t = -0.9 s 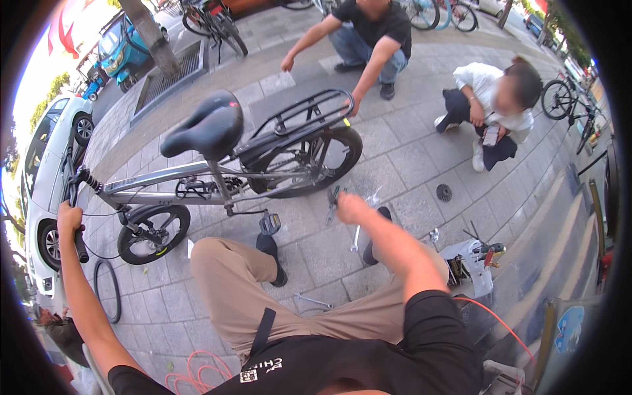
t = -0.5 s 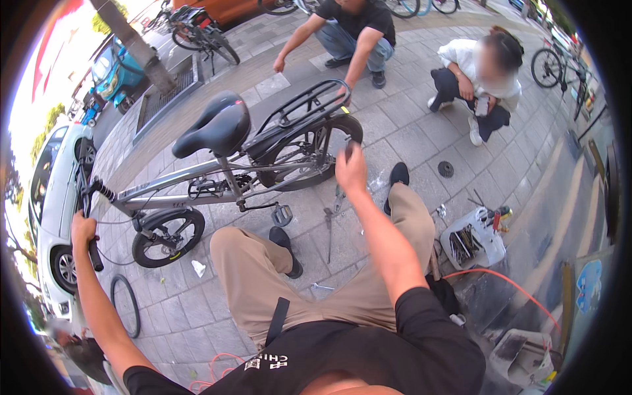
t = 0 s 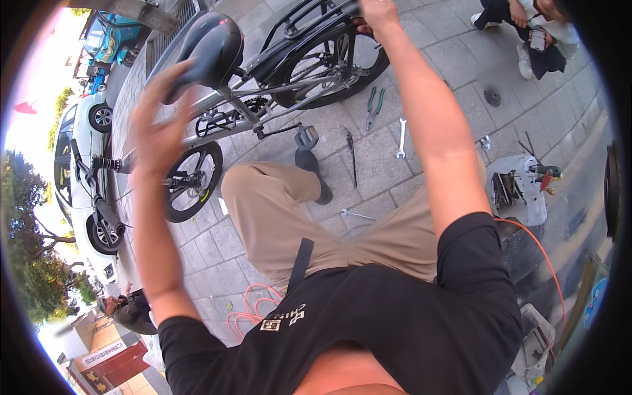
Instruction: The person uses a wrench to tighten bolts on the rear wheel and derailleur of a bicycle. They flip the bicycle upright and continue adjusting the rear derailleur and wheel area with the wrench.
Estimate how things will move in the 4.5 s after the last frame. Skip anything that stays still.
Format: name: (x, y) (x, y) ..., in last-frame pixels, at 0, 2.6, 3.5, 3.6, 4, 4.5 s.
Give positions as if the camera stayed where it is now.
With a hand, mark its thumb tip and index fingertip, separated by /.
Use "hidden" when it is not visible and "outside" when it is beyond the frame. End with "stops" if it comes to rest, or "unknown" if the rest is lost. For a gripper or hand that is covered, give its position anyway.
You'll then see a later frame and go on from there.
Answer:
silver folding bicycle: (235, 107) (256, 89) (229, 91) (234, 88) (239, 90) (241, 95)
slim silver wrench: (357, 215) (357, 202) (357, 146) (354, 116) (334, 87) (321, 89)
left hand: (176, 88)/(168, 62) (277, 14)/(268, 14) (297, 20)/(278, 32) (300, 18)/(281, 31) (299, 16)/(276, 25) (301, 15)/(277, 10)
right hand: outside/(359, 2) (367, 224)/(367, 221) (373, 170)/(377, 174) (373, 139)/(374, 145) (354, 103)/(352, 110) (339, 99)/(338, 103)

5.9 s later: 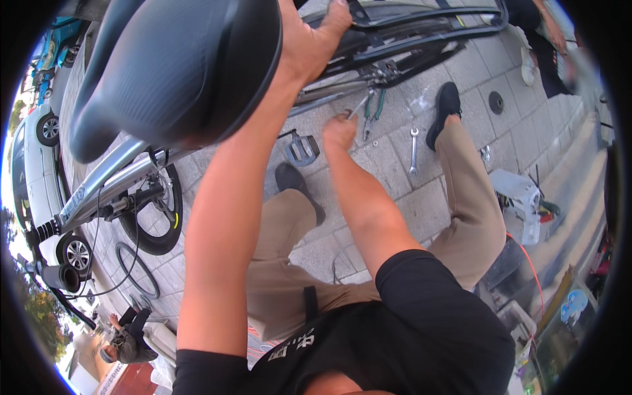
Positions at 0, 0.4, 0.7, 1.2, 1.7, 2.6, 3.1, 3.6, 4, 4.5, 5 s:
silver folding bicycle: (197, 143) (219, 130) (216, 120) (211, 122) (215, 120) (217, 113) (219, 116) (217, 120) (218, 122) (220, 120) (220, 125)
slim silver wrench: (354, 111) (405, 84) (382, 99) (374, 114) (369, 108) (355, 116) (351, 105) (406, 79) (397, 118) (394, 104) (363, 107)
left hand: (344, 4)/(295, 9) (340, 3)/(288, 7) (340, 2)/(287, 1) (337, 1)/(285, 4) (340, 1)/outside outside (343, 0)/outside (345, 5)/outside (341, 1)/(291, 3) outside/(300, 5) (358, 6)/outside
right hand: (345, 110)/(344, 110) (412, 76)/(414, 74) (383, 108)/(385, 111) (365, 106)/(358, 107) (371, 116)/(375, 117) (340, 121)/(334, 137) (335, 116)/(341, 116) (430, 87)/(430, 85) (399, 124)/(396, 130) (396, 105)/(393, 114) (343, 117)/(347, 120)

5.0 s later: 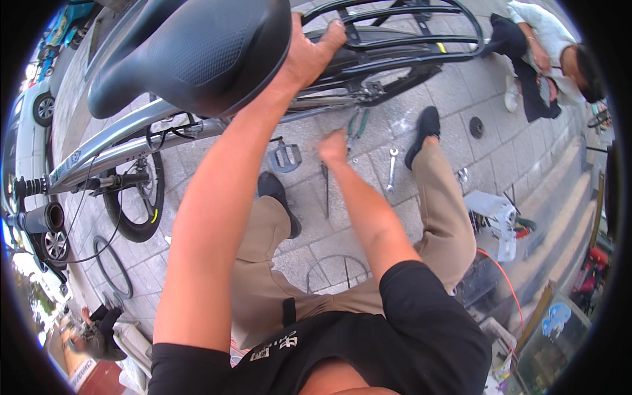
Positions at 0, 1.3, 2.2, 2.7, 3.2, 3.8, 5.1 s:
silver folding bicycle: (215, 120) (215, 122) (219, 122) (219, 123) (219, 122) (213, 123) (234, 112)
slim silver wrench: (346, 125) (372, 107) (376, 112) (335, 123) (380, 114) (376, 110) (357, 126)
left hand: (345, 29)/(304, 16) (339, 26)/(304, 23) (345, 29)/(306, 18) (350, 29)/(313, 18) (341, 26)/(305, 27) (337, 28)/(294, 16) (331, 71)/(339, 32)
right hand: (327, 133)/(329, 137) (367, 116)/(373, 122) (391, 120)/(398, 118) (320, 132)/(318, 134) (394, 122)/(395, 124) (391, 116)/(391, 114) (370, 125)/(372, 126)

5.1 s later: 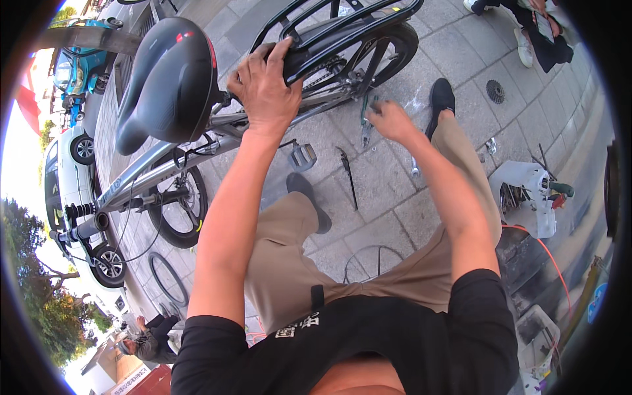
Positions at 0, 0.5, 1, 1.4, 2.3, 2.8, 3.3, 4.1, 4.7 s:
silver folding bicycle: (225, 130) (221, 133) (237, 126) (236, 126) (231, 118) (237, 114) (225, 121) (210, 123) (215, 129)
slim silver wrench: (371, 117) (372, 146) stops
left hand: (301, 74)/(288, 41) (296, 80)/(285, 43) (377, 98)/(338, 53) (370, 89)/(336, 49) (358, 91)/(340, 45) (360, 87)/(338, 39) (336, 100)/(310, 55) (331, 99)/(319, 56) (332, 99)/(319, 55)
right hand: (373, 112)/(377, 113) (351, 102)/(354, 102) (343, 105)/(346, 108) (345, 103)/(346, 108) (343, 102)/(351, 100) (346, 97)/(337, 106) (339, 104)/(343, 105) (356, 94)/(351, 98) (371, 95)/(359, 102)

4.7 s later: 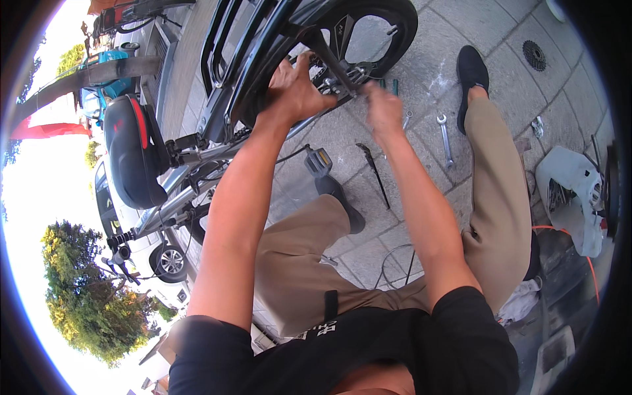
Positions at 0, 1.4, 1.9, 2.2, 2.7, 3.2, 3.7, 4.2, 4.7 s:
silver folding bicycle: (212, 158) (213, 156) (218, 153) (239, 151) (227, 151) (218, 153) (222, 147) (223, 151) (225, 152)
black kickstand: (375, 173) (375, 173) (375, 173) (375, 173) (375, 173) (380, 177) (383, 131) (372, 106) (375, 107)
left hand: (332, 97)/(306, 50) (335, 98)/(306, 52) (341, 97)/(317, 54) (346, 92)/(321, 47) (341, 85)/(315, 56) (338, 91)/(306, 46) (338, 91)/(310, 47) stops
right hand: (381, 82)/(369, 93) (363, 89)/(356, 95) (376, 98)/(387, 80) (351, 76)/(362, 80) (355, 71)/(368, 61) (368, 159)/(378, 154) (361, 110)/(366, 114) (361, 102)/(375, 98) (369, 108)/(385, 92)

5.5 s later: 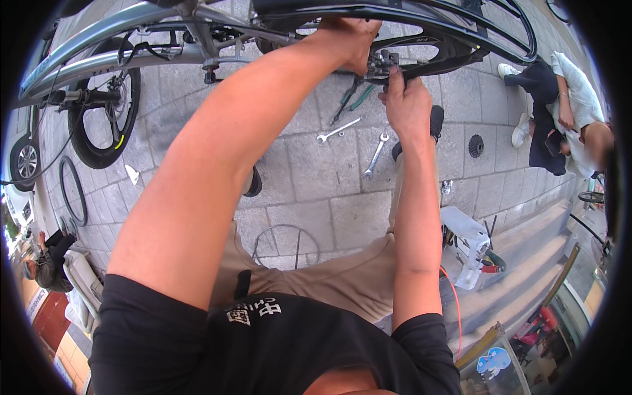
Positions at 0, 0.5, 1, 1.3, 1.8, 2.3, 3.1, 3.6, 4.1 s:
silver folding bicycle: (202, 41) (208, 41) (205, 33) (196, 25) (208, 26) (198, 33) (196, 26) (211, 21) (215, 23)
small metal nut: (342, 134) (342, 134) (342, 134) (343, 136) (383, 113) (461, 71) (385, 72) (354, 75) (353, 75)
left hand: (361, 66)/(373, 24) (363, 57)/(364, 25) (359, 68)/(366, 19) (358, 65)/(362, 13) (360, 72)/(367, 22) (374, 68)/(368, 25) (367, 79)/(365, 15) (353, 73)/(352, 12) (355, 72)/(353, 19)
right hand: (394, 67)/(396, 80) (388, 65)/(391, 80) (349, 137)/(355, 132) (337, 139)/(345, 133) (382, 173)/(387, 178) (463, 72)/(454, 63) (429, 78)/(420, 76) (346, 76)/(349, 76) (356, 77)/(346, 76)

